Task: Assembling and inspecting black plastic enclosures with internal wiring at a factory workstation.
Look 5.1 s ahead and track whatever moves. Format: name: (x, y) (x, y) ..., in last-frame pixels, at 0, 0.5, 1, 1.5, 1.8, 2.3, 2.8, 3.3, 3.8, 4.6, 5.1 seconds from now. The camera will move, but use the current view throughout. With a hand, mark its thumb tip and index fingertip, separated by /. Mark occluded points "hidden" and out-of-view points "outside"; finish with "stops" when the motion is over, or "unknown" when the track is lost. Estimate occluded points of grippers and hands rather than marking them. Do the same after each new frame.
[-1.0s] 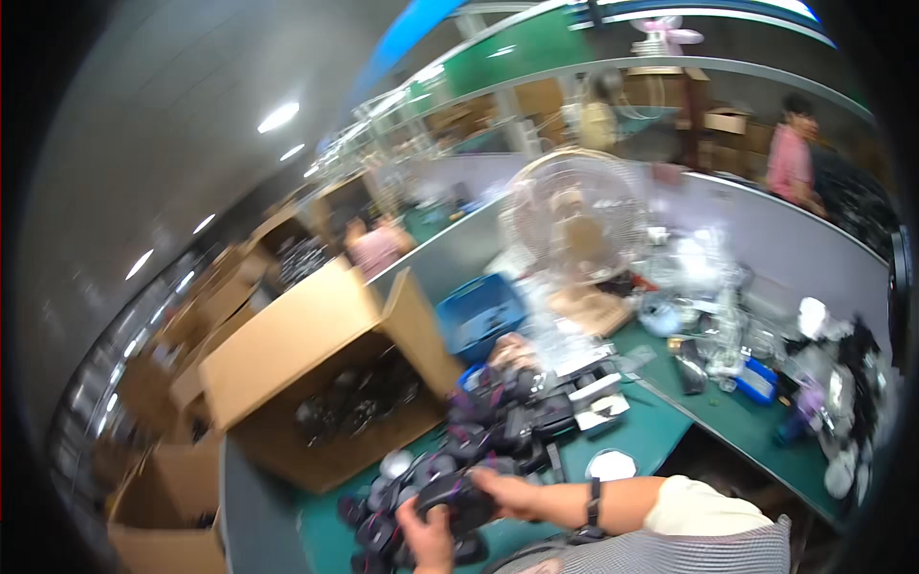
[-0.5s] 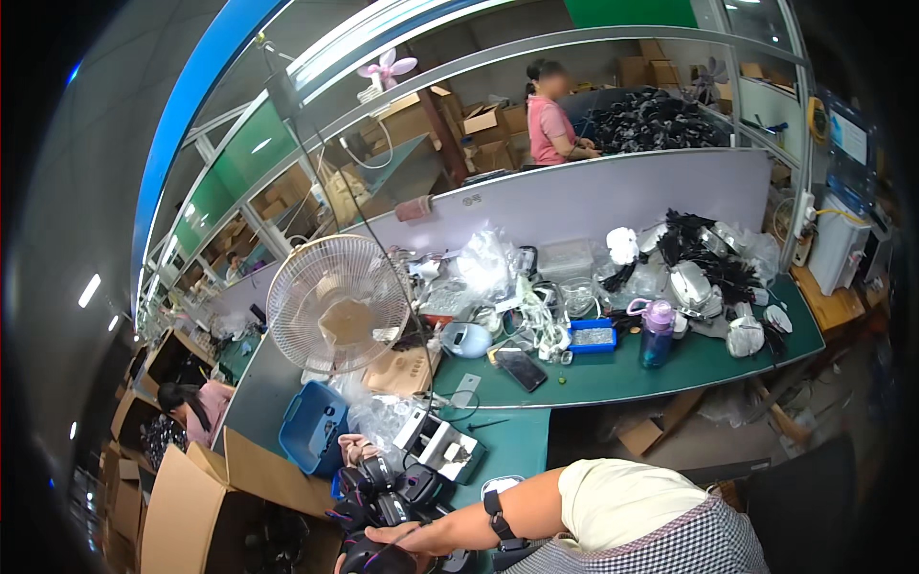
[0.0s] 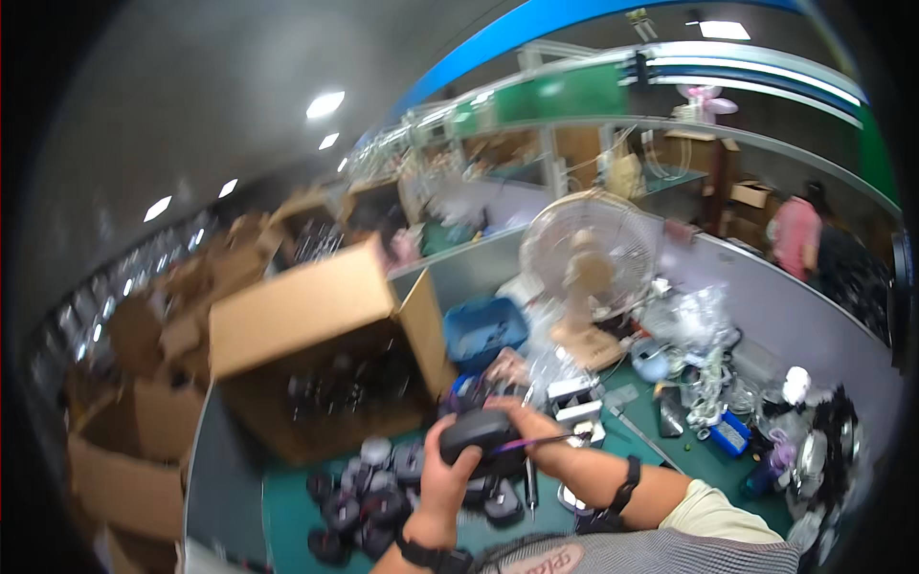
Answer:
black enclosure with chrome rim and wires: (481, 442) (450, 441) (449, 441) (449, 433) (452, 441) (462, 456) (565, 478) (630, 457) (622, 450) stops
left hand: (478, 451)/(452, 421) (461, 475)/(418, 421) (416, 455)/(425, 427) (484, 475)/(428, 427) (483, 491)/(423, 435) (467, 492)/(422, 449) (464, 530)/(460, 519) (453, 539)/(449, 533) (454, 536)/(451, 530) (469, 530)/(468, 527) (440, 525)/(442, 516)
right hand: (505, 411)/(488, 404) (486, 423)/(470, 405) (481, 450)/(471, 403) (485, 442)/(474, 406) (473, 468)/(469, 412) (464, 478)/(469, 425) (573, 483)/(579, 468) (639, 456)/(646, 456) (645, 459)/(656, 454) (687, 478)/(682, 479) (727, 456)/(728, 454)

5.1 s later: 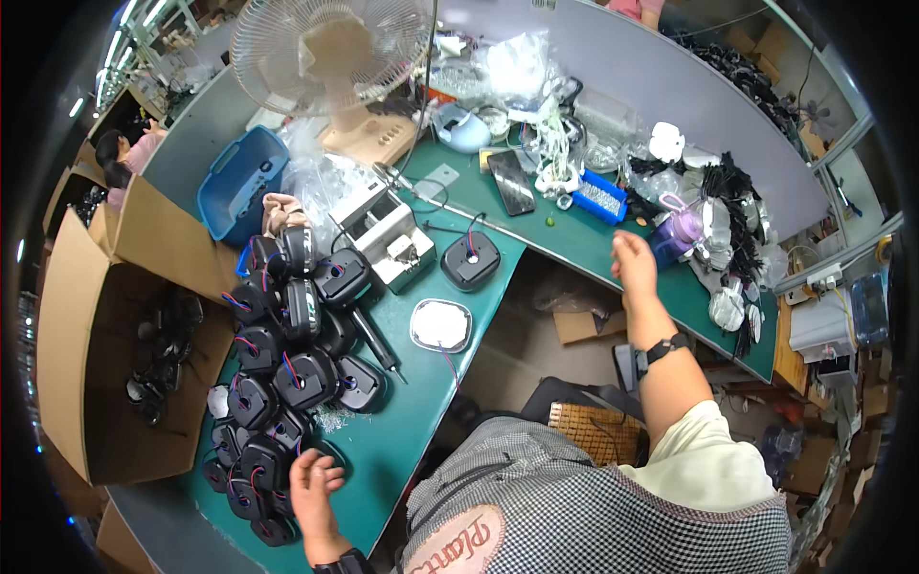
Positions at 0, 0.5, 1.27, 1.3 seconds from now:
left hand: (317, 467)/(312, 452) (172, 568)/(143, 531) (369, 549)/(361, 551) (366, 552)/(360, 554)
right hand: (617, 239)/(615, 235) (770, 50)/(764, 44) (513, 249)/(511, 246) (517, 246)/(514, 244)

